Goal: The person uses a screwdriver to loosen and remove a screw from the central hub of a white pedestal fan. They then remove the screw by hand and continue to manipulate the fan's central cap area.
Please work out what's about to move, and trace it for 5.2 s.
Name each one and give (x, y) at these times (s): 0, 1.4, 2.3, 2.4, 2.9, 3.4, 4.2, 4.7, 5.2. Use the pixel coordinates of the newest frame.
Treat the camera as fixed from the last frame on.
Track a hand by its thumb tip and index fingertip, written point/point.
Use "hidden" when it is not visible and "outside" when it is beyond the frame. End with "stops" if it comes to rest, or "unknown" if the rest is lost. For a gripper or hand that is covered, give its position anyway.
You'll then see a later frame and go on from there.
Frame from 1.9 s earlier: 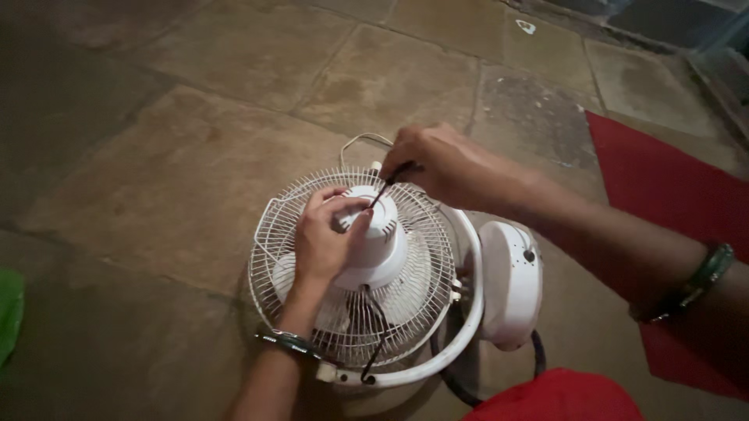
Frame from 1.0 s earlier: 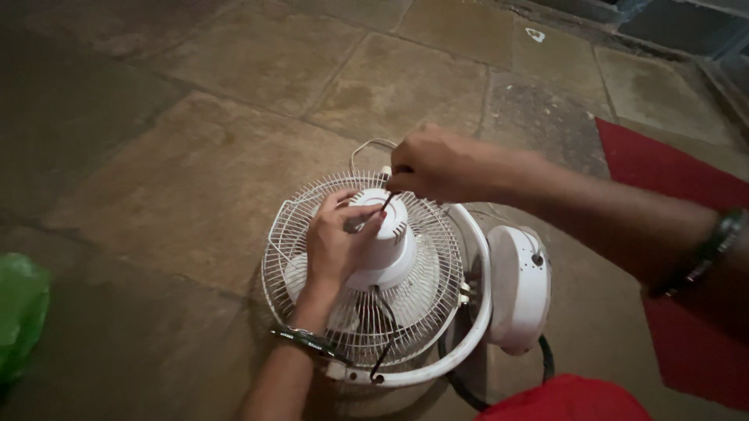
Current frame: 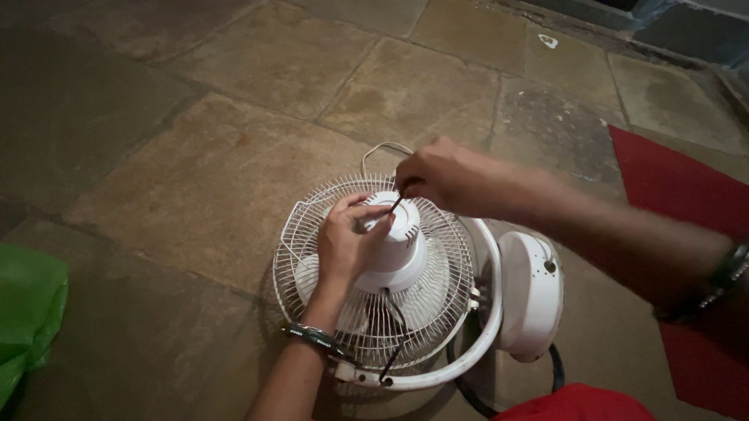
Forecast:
black-handled screwdriver: (404, 193) (393, 184) (388, 186) (387, 188) (389, 184) (391, 190) (386, 187) (390, 188) (392, 190)
left hand: (393, 219)/(384, 213) (385, 215)/(377, 206) (381, 210)/(380, 203) (382, 211)/(378, 203) (378, 210)/(378, 203) (377, 212)/(380, 205) (382, 211)/(381, 207) (378, 211)/(376, 204) (398, 227)/(377, 201)
right hand: (402, 192)/(395, 191) (396, 195)/(394, 184) (390, 185)/(393, 183) (377, 183)/(386, 184) (393, 191)/(393, 179) (389, 209)/(376, 181) (394, 185)/(387, 184) stops

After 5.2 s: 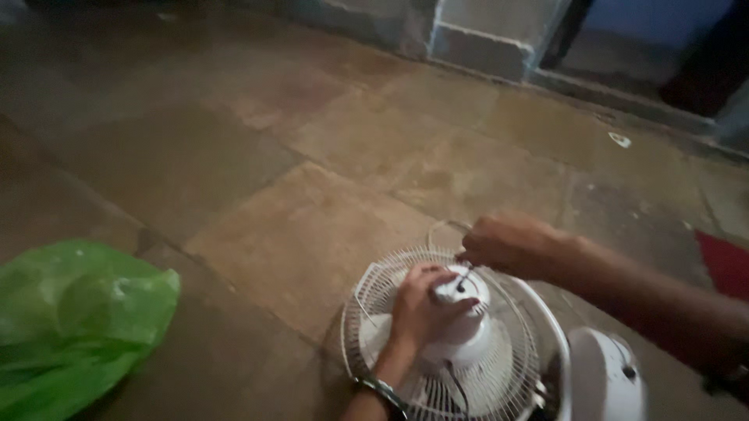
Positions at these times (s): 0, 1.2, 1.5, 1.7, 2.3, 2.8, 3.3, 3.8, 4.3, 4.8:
black-handled screwdriver: (472, 267) (486, 268) (482, 264) (482, 266) (478, 261) (452, 243) stops
left hand: (475, 303)/(455, 274) (475, 304)/(454, 276) (475, 304)/(454, 276) (474, 304)/(454, 277) (471, 281)/(466, 275) (448, 269)/(451, 267) stops
right hand: (471, 266)/(469, 261) (488, 269)/(486, 260) (480, 270)/(478, 261) (482, 271)/(486, 265) (473, 265)/(476, 256) (470, 291)/(465, 287) (471, 294)/(470, 291) (470, 288)/(476, 287) (473, 287)/(472, 282) (472, 286)/(468, 280)

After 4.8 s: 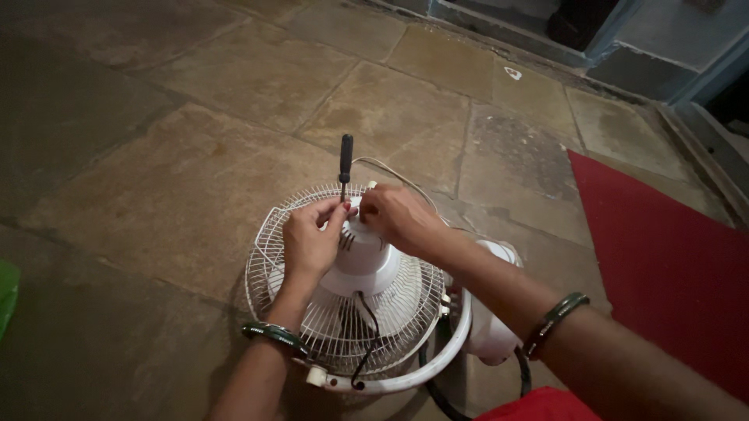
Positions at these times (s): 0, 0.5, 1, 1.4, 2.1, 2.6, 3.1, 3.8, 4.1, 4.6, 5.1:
black-handled screwdriver: (345, 175) (345, 174) (346, 175) (346, 174) (346, 175) (343, 174) (343, 172) (363, 172) (385, 173) (395, 182) (387, 181)
left hand: (345, 204)/(344, 199) (344, 203)/(346, 199) (345, 204)/(346, 199) (346, 204)/(346, 199) (345, 205)/(344, 199) (344, 204)/(344, 198) (343, 203)/(341, 197) (352, 210)/(356, 202) (360, 221)/(355, 203) (357, 231)/(350, 212) (355, 230)/(351, 212)
right hand: (364, 216)/(361, 211) (367, 227)/(370, 227) (364, 233)/(369, 235) (365, 219)/(368, 215) (366, 216)/(370, 215) (358, 225)/(364, 225) (358, 225)/(360, 225) (370, 177)/(386, 141) (395, 164)/(399, 138) (407, 173)/(414, 154) (397, 170)/(402, 154)

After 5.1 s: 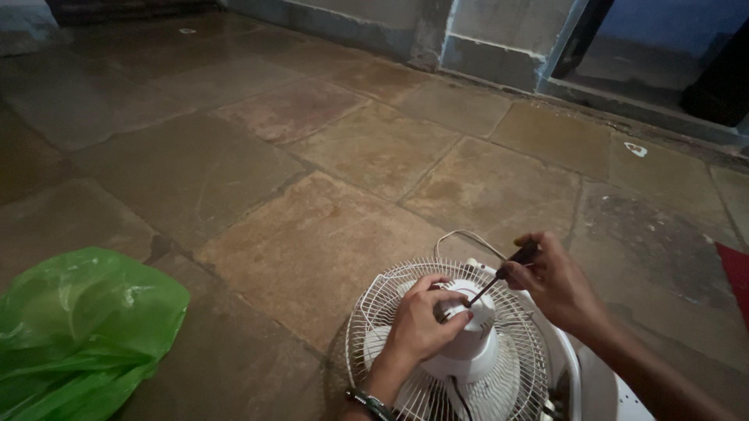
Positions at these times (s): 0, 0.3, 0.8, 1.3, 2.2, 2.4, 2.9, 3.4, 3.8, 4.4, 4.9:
black-handled screwdriver: (502, 272) (502, 272) (498, 270) (499, 267) (499, 268) (499, 270) (499, 272) (498, 274) (503, 276) (534, 300) (551, 318)
left hand: (467, 318)/(463, 299) (468, 319)/(463, 298) (463, 306)/(462, 296) (449, 304)/(458, 300) (443, 306)/(452, 295) (452, 312)/(452, 292) (456, 315)/(454, 291) (455, 314)/(454, 292) (455, 314)/(454, 291) (481, 353)/(447, 282) (469, 360)/(438, 283)
right hand: (514, 264)/(519, 247) (514, 261)/(520, 247) (505, 261)/(517, 245) (511, 258)/(518, 238) (507, 263)/(512, 242) (510, 268)/(512, 250) (510, 270)/(512, 250) (508, 270)/(510, 251) (514, 275)/(522, 258) (549, 299)/(561, 290) (570, 316)/(584, 307)

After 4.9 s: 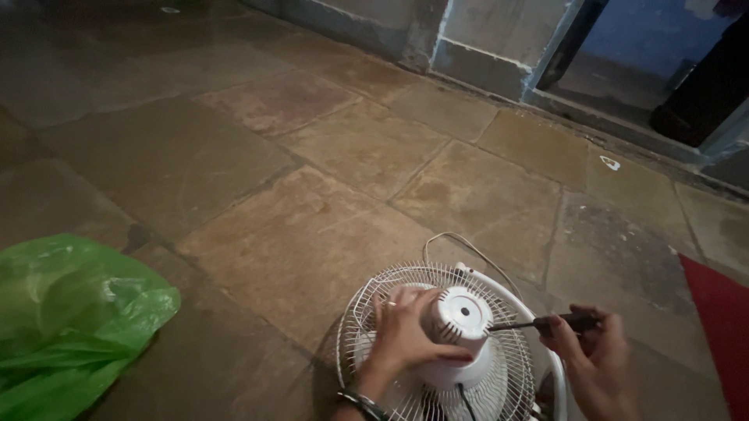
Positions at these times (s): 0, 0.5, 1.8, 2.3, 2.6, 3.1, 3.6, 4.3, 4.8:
black-handled screwdriver: (542, 323) (578, 405) (559, 360) (549, 376) (547, 372) (544, 363) (531, 338) (521, 335) (545, 321)
white electric fan: (446, 360) (448, 356) (465, 375) (463, 374) (464, 381) (466, 392) stops
left hand: (463, 362)/(434, 285) (425, 355)/(383, 286) (515, 385)/(496, 328) (516, 393)/(496, 320) (516, 394)/(495, 321) (519, 392)/(494, 314) (503, 353)/(503, 339) (504, 350)/(501, 338) (505, 349)/(499, 332)
right hand: (561, 322)/(573, 313) (604, 384)/(620, 396) (584, 367)/(601, 353) (570, 385)/(573, 380) (568, 389)/(586, 378) (561, 376)/(580, 359) (537, 333)/(552, 322) (509, 316)/(538, 319) (551, 328)/(557, 313)

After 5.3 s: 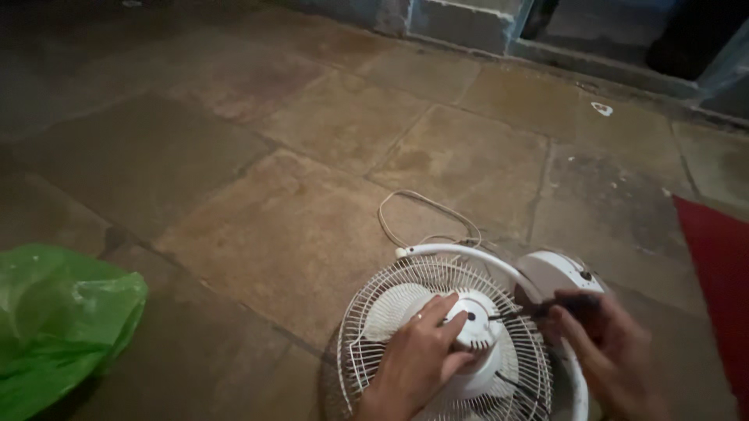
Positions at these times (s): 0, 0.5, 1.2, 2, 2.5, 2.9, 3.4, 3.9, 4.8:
black-handled screwdriver: (532, 310) (520, 300) (516, 298) (555, 296) (519, 293) (517, 294) (511, 292) (506, 301) (508, 304)
white electric fan: (451, 353) (453, 354) (452, 358) (451, 355) (453, 355) (452, 355) (452, 356) (441, 370) (449, 372)
left hand: (470, 359)/(464, 317) (470, 365)/(463, 311) (473, 361)/(455, 299) (485, 367)/(470, 329) (483, 358)/(459, 294) (480, 358)/(459, 293) (487, 351)/(464, 292) (489, 319)/(491, 306) (491, 321)/(495, 300)
right hand: (558, 316)/(557, 298) (538, 300)/(538, 291) (533, 292)/(535, 289) (575, 290)/(567, 290) (535, 282)/(533, 280) (534, 285)/(531, 282) (514, 282)/(533, 278) (507, 292)/(520, 287) (507, 292)/(537, 303)

